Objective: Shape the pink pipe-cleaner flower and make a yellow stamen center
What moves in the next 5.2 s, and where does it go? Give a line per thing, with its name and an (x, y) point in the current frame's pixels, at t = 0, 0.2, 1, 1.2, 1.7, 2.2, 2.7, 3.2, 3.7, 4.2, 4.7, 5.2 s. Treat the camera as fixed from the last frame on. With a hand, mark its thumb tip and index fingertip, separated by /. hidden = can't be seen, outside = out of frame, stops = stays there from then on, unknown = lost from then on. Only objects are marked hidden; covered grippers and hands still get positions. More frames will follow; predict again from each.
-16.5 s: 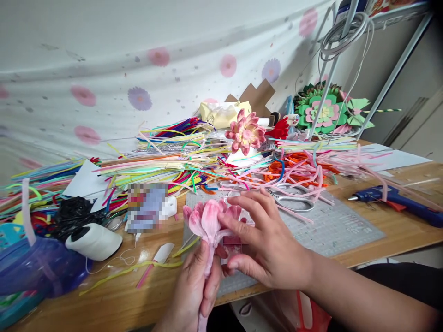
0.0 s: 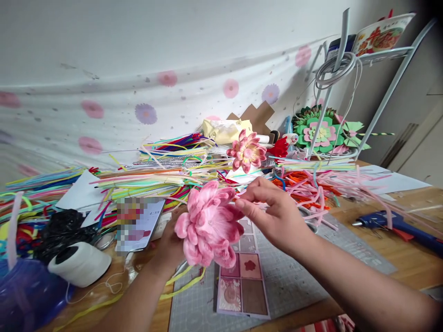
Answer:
pink pipe-cleaner flower with wrapped stem: (210, 223) (203, 214) (204, 215) (206, 216) (208, 215) (200, 195) (200, 198) (201, 203) (206, 202) (210, 215) (207, 224) (204, 216)
right hand: (236, 202)/(239, 211) (245, 199)/(242, 202) (235, 222)/(220, 215) (225, 239)/(217, 227) (219, 229)/(224, 227) (245, 318)/(229, 278) (233, 318)/(221, 282) (234, 268)/(223, 225) (217, 253)/(209, 209) (229, 228)/(232, 226) (237, 236)/(235, 242) (234, 251)/(230, 223)

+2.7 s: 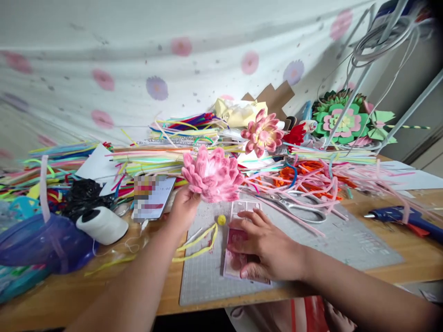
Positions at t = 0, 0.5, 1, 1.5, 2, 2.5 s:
pink pipe-cleaner flower with wrapped stem: (212, 175) (213, 180) (220, 178) (224, 190) (223, 197) (216, 192)
left hand: (206, 189)/(207, 190) (211, 193)/(211, 182) (213, 189)/(218, 183) (216, 201)/(212, 202) unknown
right hand: (240, 280)/(228, 251) (249, 237)/(241, 198) (231, 223)/(226, 183) (244, 202)/(247, 202) (252, 211)/(251, 216) (253, 221)/(249, 196)

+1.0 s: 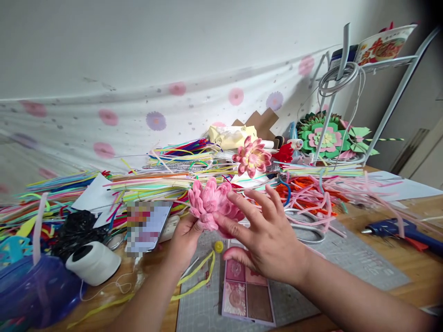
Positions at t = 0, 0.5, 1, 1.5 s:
pink pipe-cleaner flower with wrapped stem: (214, 206) (218, 218) (215, 226) (211, 219)
left hand: (208, 217)/(213, 209) (212, 229)/(207, 231) unknown
right hand: (225, 254)/(218, 212) (236, 230)/(240, 230) (244, 239)/(243, 245) (243, 252)/(238, 225)

